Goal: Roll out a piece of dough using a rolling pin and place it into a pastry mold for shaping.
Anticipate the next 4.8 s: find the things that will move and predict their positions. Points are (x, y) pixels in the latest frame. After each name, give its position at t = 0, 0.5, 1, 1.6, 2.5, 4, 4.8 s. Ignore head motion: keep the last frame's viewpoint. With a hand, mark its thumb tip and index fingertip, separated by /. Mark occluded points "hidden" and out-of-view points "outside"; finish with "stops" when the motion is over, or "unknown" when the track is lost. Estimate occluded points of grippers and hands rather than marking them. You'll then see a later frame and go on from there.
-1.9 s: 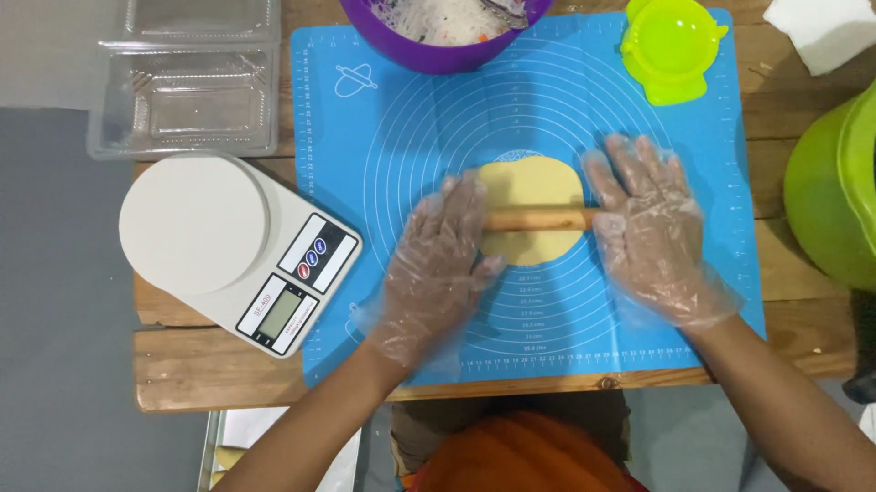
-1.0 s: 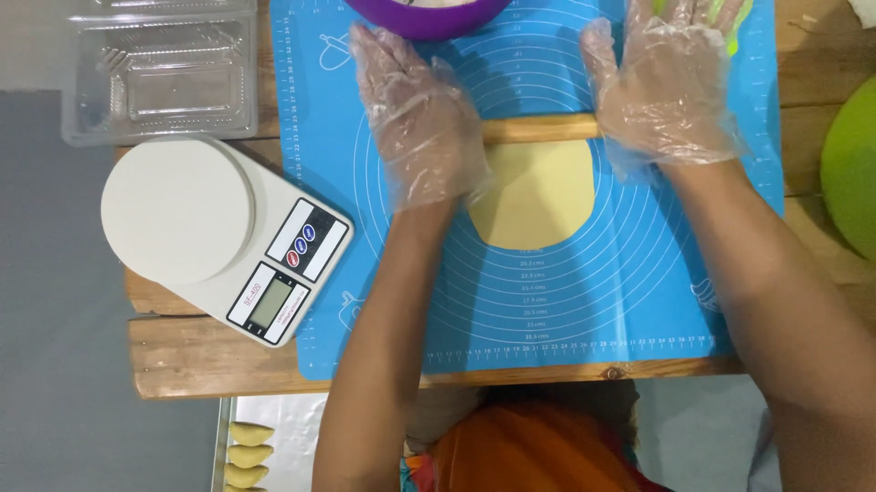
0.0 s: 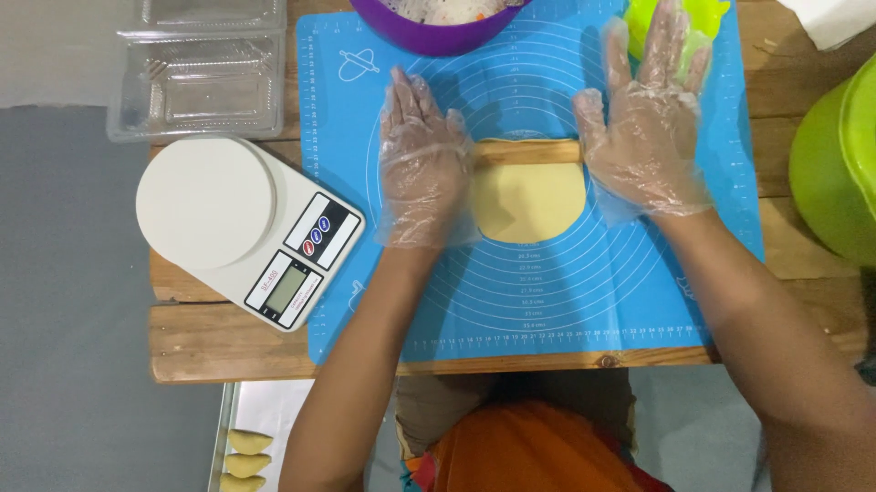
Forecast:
wooden rolling pin: (528, 152) (538, 122) (529, 157) (534, 173) (542, 230) (539, 206) (540, 228)
left hand: (456, 113)/(412, 72) (428, 87)/(384, 36) (451, 134)/(401, 89) (481, 122)/(440, 76) (509, 238)/(464, 173) (516, 197)/(470, 131) (497, 249)/(461, 186)
right hand: (586, 88)/(615, 15) (613, 12)/outside (598, 103)/(590, 66) (587, 88)/(592, 23) (609, 214)/(599, 158) (596, 167)/(593, 100) (608, 214)/(592, 155)

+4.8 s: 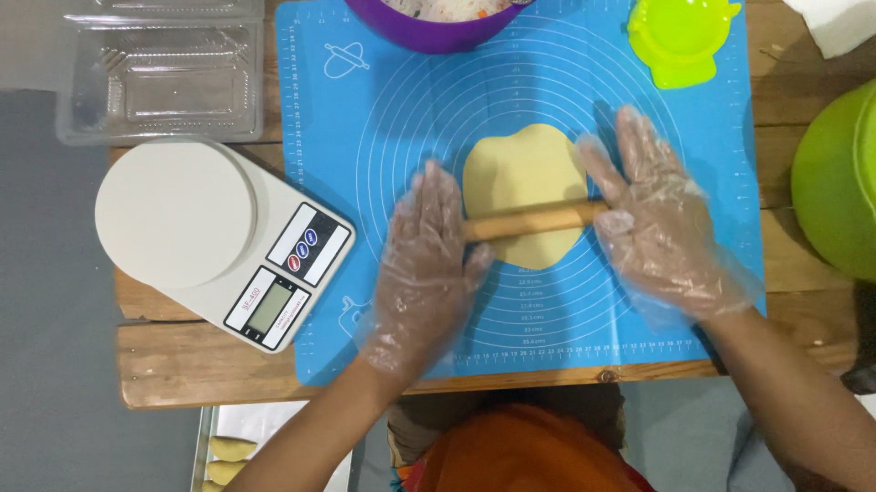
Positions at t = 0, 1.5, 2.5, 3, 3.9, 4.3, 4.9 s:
wooden rolling pin: (534, 220) hidden (809, 157) stops
flat yellow dough: (526, 194) (550, 205) (594, 168) (644, 127) (559, 140) (577, 146) (573, 142)
lime green pastry mold: (680, 30) (680, 30) (680, 30) (680, 30) (582, 108) (554, 131) (549, 136)
left hand: (485, 241)/(447, 173) (526, 124)/(541, 135) (620, 151)/(623, 168) (602, 103)/(619, 92) (537, 93)/(535, 67) (555, 160)/(552, 121) (578, 214)/(571, 152)
right hand: (603, 203)/(587, 140) (722, 63)/(746, 14) (673, 131)/(640, 97) (646, 161)/(663, 129) (602, 117)/(612, 104) (621, 122)/(608, 97) (626, 173)/(613, 100)

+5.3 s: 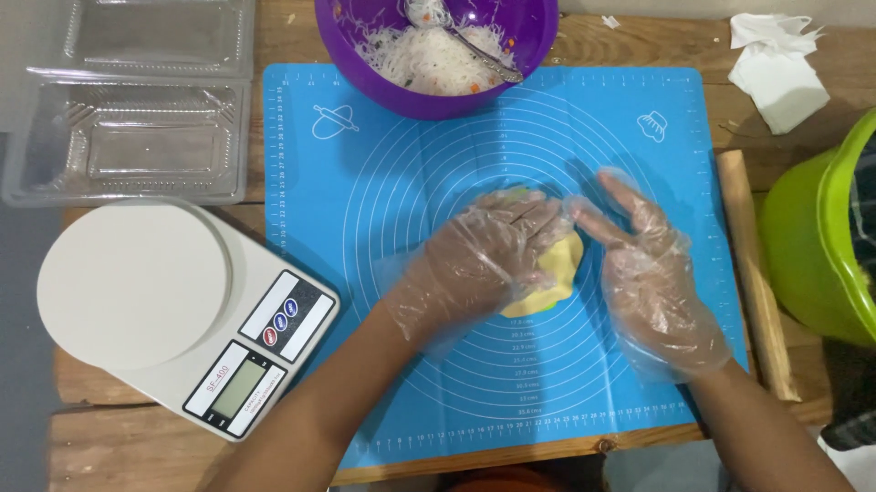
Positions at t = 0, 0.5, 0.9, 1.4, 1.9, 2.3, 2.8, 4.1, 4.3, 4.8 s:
flat yellow dough: (546, 262) (538, 275) (534, 279) (537, 277) (534, 261) (539, 267) (531, 268) (526, 284) (524, 288) (522, 277)
lime green pastry mold: (537, 260) hidden hidden hidden hidden hidden hidden (532, 305) (530, 307) (537, 298)
left hand: (557, 275)/(566, 222) (491, 234)/(501, 221) (486, 222)/(485, 231) (485, 223)/(479, 237) (488, 216)/(499, 192) (472, 220)/(517, 177) (481, 220)/(487, 226) (464, 231)/(475, 235) (482, 238)/(496, 234) (461, 233)/(468, 237)
right hand: (612, 250)/(613, 178) (566, 276)/(561, 201) (561, 280)/(579, 189) (577, 271)/(578, 201) (613, 241)/(612, 173) (588, 254)/(596, 178) (589, 255)/(585, 206) (567, 281)/(545, 225) (554, 304)/(522, 250) (553, 328)/(521, 254)

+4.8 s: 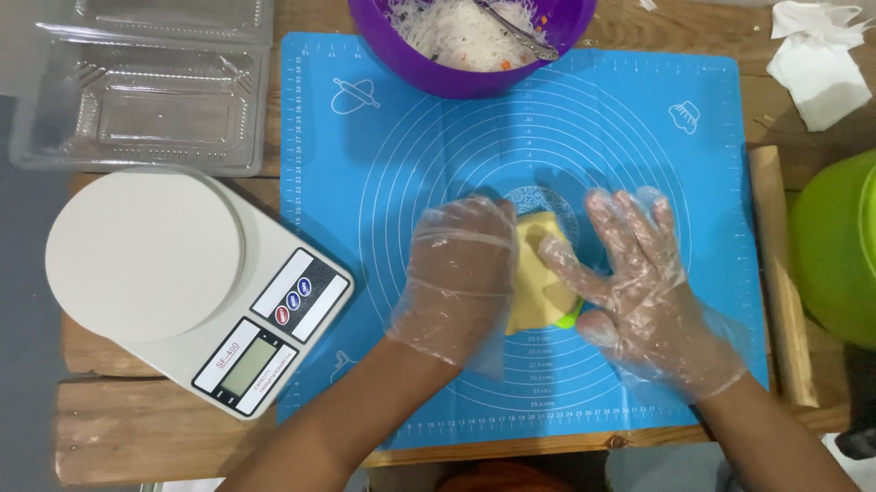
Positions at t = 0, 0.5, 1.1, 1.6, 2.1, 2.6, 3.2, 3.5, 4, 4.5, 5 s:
lime green pastry mold: (554, 294) (552, 273) (556, 278) (549, 264) (538, 263) (531, 257) (537, 260) (534, 266) (533, 282) (536, 279) (543, 280)
left hand: (477, 223)/(484, 228) (494, 221)/(503, 222) (513, 202)/(518, 210) (481, 206)/(500, 213) (482, 210)/(482, 210) (491, 213)/(500, 200) (502, 197)/(507, 199) (473, 227)/(481, 220) (504, 197)/(504, 185) (507, 203)/(516, 198) (512, 216)/(523, 209)
right hand: (571, 326)/(542, 248) (577, 291)/(552, 234) (539, 248)/(552, 175) (553, 234)/(565, 184) (581, 253)/(562, 207) (549, 290)/(522, 225) (564, 302)/(534, 229) (629, 250)/(575, 211) (568, 313)/(533, 240) (593, 302)/(568, 231) (555, 287)/(574, 203)

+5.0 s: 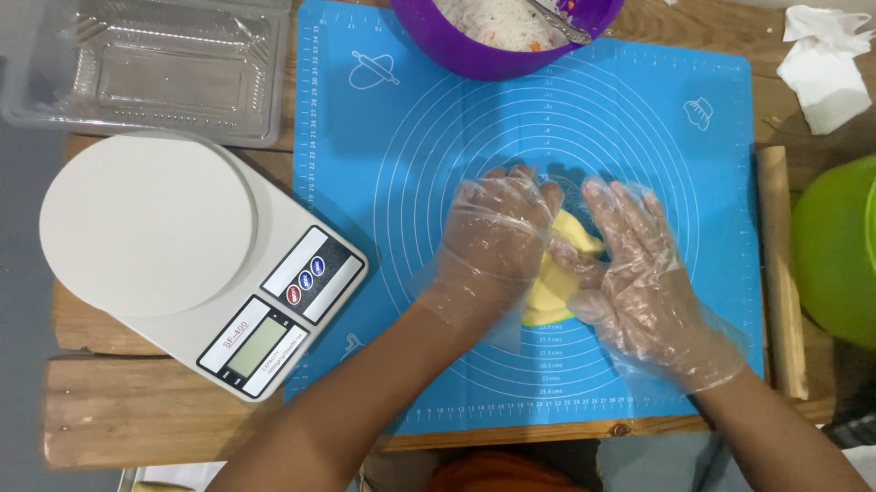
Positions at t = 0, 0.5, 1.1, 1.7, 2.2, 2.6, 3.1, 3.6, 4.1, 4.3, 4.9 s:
flat yellow dough: (557, 269) (546, 265) (534, 247) (538, 258) (541, 264) (533, 256) (535, 257) (545, 260) (549, 264) (548, 264) (545, 256)
lime green pastry mold: (552, 273) (544, 254) (530, 245) (541, 264) (539, 272) (543, 263) (548, 264) (543, 263) (539, 263) stops
left hand: (521, 209)/(533, 202) (534, 185)/(514, 164) (487, 258)/(530, 268) (508, 233)/(520, 253) (502, 229)/(537, 258) (496, 230)/(539, 244) (500, 240)/(494, 253) (501, 240)/(496, 248) (504, 236)/(520, 250) (498, 251)/(521, 245) (497, 239)/(540, 260)
right hand: (567, 280)/(587, 197) (557, 312)/(553, 274) (562, 320)/(551, 293) (562, 325)/(549, 295) (541, 337)/(530, 310) (548, 327)/(537, 307) (548, 331)/(540, 300) (540, 322)/(529, 307) (548, 327)/(539, 307) (539, 339)/(527, 312) (531, 330)/(534, 305)

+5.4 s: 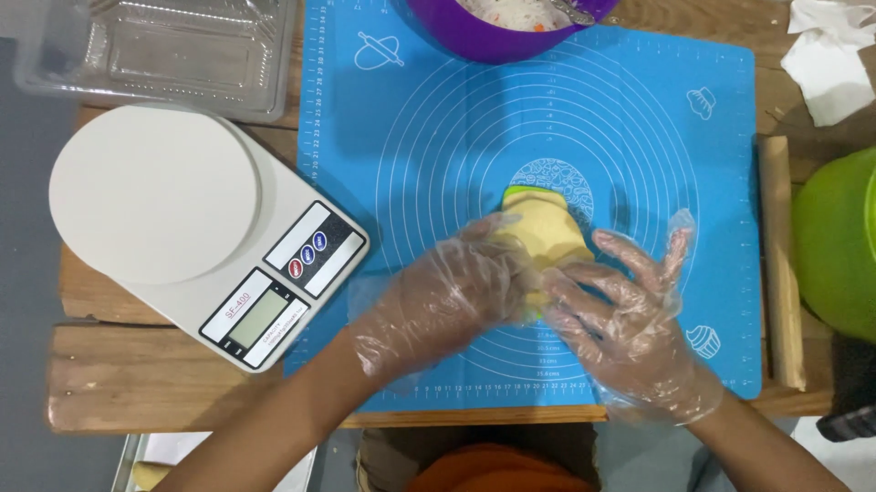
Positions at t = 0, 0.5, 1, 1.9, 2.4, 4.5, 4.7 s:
flat yellow dough: (541, 242) (531, 246) (535, 241) (521, 245) (526, 233) stops
lime green pastry mold: (537, 245) (531, 250) (537, 240) (514, 241) (512, 234) (529, 228) (531, 231)
left hand: (501, 219)/(507, 240) (489, 258)/(525, 271) (497, 215)/(540, 238) (484, 264)/(501, 273) (489, 213)/(527, 232) (490, 227)/(527, 241) (502, 273)/(524, 267)
right hand: (551, 303)/(545, 283) (535, 318)/(537, 277) (527, 310)/(529, 280) (529, 344)/(532, 271) (519, 313)/(515, 277) (529, 310)/(528, 266) (524, 315)/(524, 265)

